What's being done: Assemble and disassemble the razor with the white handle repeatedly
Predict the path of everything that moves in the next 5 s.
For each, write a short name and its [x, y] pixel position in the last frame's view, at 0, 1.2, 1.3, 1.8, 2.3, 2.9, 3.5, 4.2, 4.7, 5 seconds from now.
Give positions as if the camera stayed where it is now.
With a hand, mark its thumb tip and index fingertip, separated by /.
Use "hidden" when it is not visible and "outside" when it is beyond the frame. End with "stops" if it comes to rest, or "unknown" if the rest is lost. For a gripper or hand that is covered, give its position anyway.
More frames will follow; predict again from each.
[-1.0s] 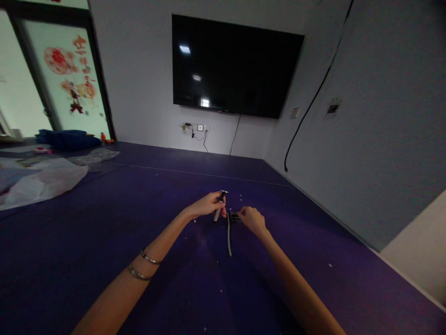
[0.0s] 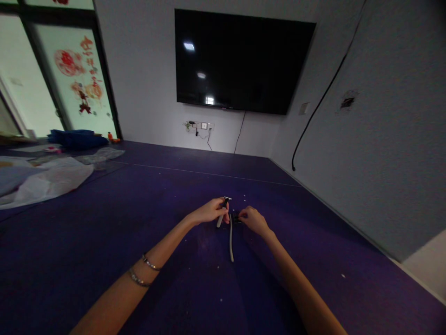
short gray and black razor handle: [222, 214] [230, 211] [230, 211] [231, 211] [231, 212] [231, 212] [230, 213] [220, 200] [225, 203] [226, 204]
razor cartridge with green strip: [237, 216] [238, 198] [237, 197] [234, 197] [234, 198] [233, 198] [233, 199] [224, 185] stops
left hand: [231, 211]/[229, 211] [237, 218]/[233, 214] [238, 218]/[232, 214] [239, 218]/[229, 216] [239, 218]/[229, 216] [240, 218]/[230, 216] [239, 215]/[231, 216] [227, 195]/[225, 196] [229, 193]/[233, 195] [231, 196]/[233, 199]
right hand: [241, 218]/[239, 218] [244, 201]/[240, 197] [243, 200]/[239, 197] [241, 200]/[235, 198] [242, 200]/[235, 199] [241, 200]/[235, 199] [241, 201]/[235, 201] [247, 194]/[241, 192] [225, 211]/[226, 219] [223, 211]/[229, 223]

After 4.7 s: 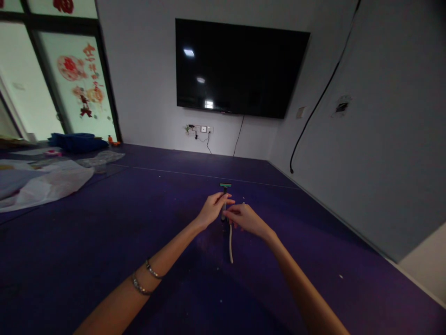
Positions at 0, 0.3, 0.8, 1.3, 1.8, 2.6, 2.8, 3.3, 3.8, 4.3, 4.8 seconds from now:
short gray and black razor handle: [224, 205] [224, 206] [221, 229] [219, 232] stops
razor cartridge with green strip: [225, 185] [227, 187] [224, 217] [222, 218] [222, 218] [222, 218] [222, 218] hidden hidden hidden hidden
black razor cartridge: hidden hidden [211, 214] [211, 214] [210, 215] [210, 211] [223, 207] [238, 209] [241, 213] [240, 217] [239, 218]
left hand: [228, 195]/[232, 197] [230, 198]/[232, 201] [212, 191]/[214, 195] [212, 197]/[213, 201] [207, 213]/[210, 211] [208, 212]/[208, 212] [219, 209]/[221, 209] [234, 211]/[235, 210] [237, 224]/[237, 211] [236, 225]/[237, 217] [236, 226]/[238, 218]
right hand: [224, 213]/[225, 221] [222, 213]/[228, 224] [221, 233]/[225, 240] [221, 236]/[225, 243] [231, 225]/[237, 234] [244, 214]/[244, 220] [243, 208]/[240, 208] [243, 210]/[240, 211] [247, 213]/[244, 213] [244, 219]/[240, 218] [244, 219]/[240, 219]

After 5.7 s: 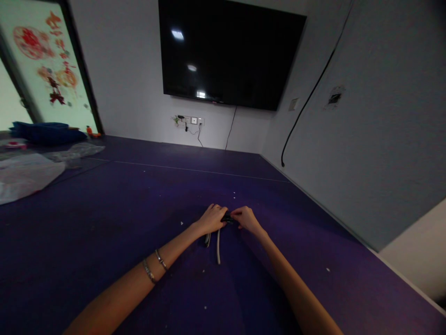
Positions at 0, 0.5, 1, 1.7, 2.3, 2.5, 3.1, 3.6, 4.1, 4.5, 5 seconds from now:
short gray and black razor handle: [208, 237] [208, 237] [208, 237] [208, 231] [208, 231] [211, 223] [227, 227] [276, 236] [291, 240] [287, 238] [288, 238]
long curved white razor handle: [218, 241] [218, 241] [218, 241] [218, 241] [218, 241] [218, 241] [218, 241] [218, 241] [225, 240] [224, 239] [238, 233]
razor cartridge with green strip: hidden hidden hidden [211, 215] [210, 215] [211, 209] [227, 209] [269, 214] [279, 221] [278, 223] hidden
left hand: [226, 223]/[228, 214] [225, 223]/[228, 213] [226, 216]/[228, 209] [212, 230]/[206, 231] [211, 234]/[206, 238] [213, 230]/[207, 236] [228, 235]/[223, 238] [230, 235]/[222, 242] [223, 237]/[217, 241] [220, 237]/[216, 241] [229, 233]/[225, 238]
right hand: [233, 216]/[229, 216] [237, 213]/[233, 212] [240, 214]/[240, 210] [240, 214]/[239, 210] [242, 212]/[241, 208] [244, 209]/[241, 206] [227, 222]/[229, 220] [272, 229]/[271, 232] [289, 234]/[287, 239] [287, 233]/[282, 232] [250, 219]/[251, 213]

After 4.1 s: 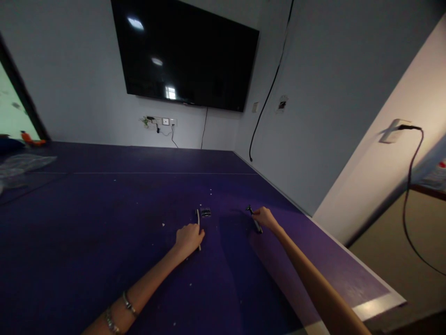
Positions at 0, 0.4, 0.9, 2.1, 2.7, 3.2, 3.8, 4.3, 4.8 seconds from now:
long curved white razor handle: [199, 228] [199, 228] [207, 221] [267, 219] [262, 220] stops
clear razor cartridge tray: [206, 213] [206, 213] [206, 213] [205, 213] [205, 213] [214, 213] [233, 220] [266, 208] [267, 215]
left hand: [202, 230]/[197, 235] [200, 230]/[197, 235] [207, 225]/[204, 230] [205, 216]/[204, 207] [205, 217]/[206, 209] [215, 218]/[215, 207] [232, 225]/[233, 211] [216, 226]/[214, 216] [217, 230]/[214, 221]
right hand: [255, 217]/[255, 221] [255, 217]/[251, 217] [224, 211]/[224, 206] [262, 212]/[260, 213] [258, 214]/[258, 216] [244, 214]/[241, 206] [236, 230]/[230, 214] [269, 216]/[263, 205] [272, 222]/[263, 210]

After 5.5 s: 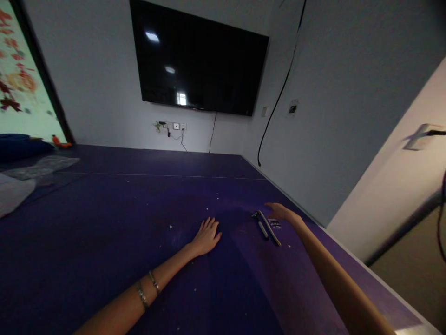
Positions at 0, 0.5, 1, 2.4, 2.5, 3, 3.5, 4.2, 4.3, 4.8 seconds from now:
short gray and black razor handle: [261, 227] [261, 227] [261, 227] [261, 227] [261, 227] [261, 227] [261, 226] [256, 222] [248, 219] [221, 215]
razor cartridge with green strip: [254, 215] [254, 215] [254, 215] [254, 215] [254, 215] [254, 215] [255, 215] [250, 212] [242, 207] [214, 204]
left hand: [221, 233]/[219, 224] [184, 224]/[182, 218] [171, 227]/[169, 219] [170, 228]/[169, 220] [170, 228]/[169, 220] [170, 228]/[169, 220] [170, 228]/[169, 220] [183, 221]/[187, 218] [195, 220]/[199, 219] [225, 211]/[224, 223]
right hand: [268, 218]/[262, 205] [224, 223]/[225, 212] [223, 227]/[222, 221] [223, 227]/[222, 221] [227, 224]/[225, 218] [263, 224]/[262, 225] [265, 229]/[263, 232] [258, 226]/[256, 230] [251, 222]/[248, 225] [225, 223]/[220, 223]

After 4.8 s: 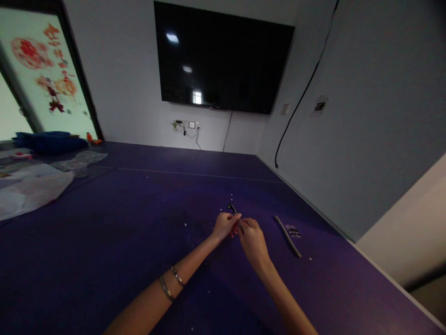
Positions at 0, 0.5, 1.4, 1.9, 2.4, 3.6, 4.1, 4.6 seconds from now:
short gray and black razor handle: [237, 218] [220, 220] [210, 220] stops
long curved white razor handle: [288, 236] [288, 236] [288, 236] [284, 230] [262, 229] [220, 221] stops
razor cartridge with green strip: [230, 206] [219, 206] [209, 207] stops
left hand: [241, 213]/[239, 226] [222, 216]/[217, 223] [215, 217]/[209, 218] [214, 222]/[208, 226] [211, 220]/[208, 225] [206, 218]/[205, 225] stops
right hand: [241, 226]/[235, 225] [243, 234]/[239, 233] [277, 241]/[273, 245] [285, 235]/[290, 239] [262, 230]/[265, 236] [234, 215]/[236, 218] [297, 234]/[287, 226] [298, 235]/[288, 227]

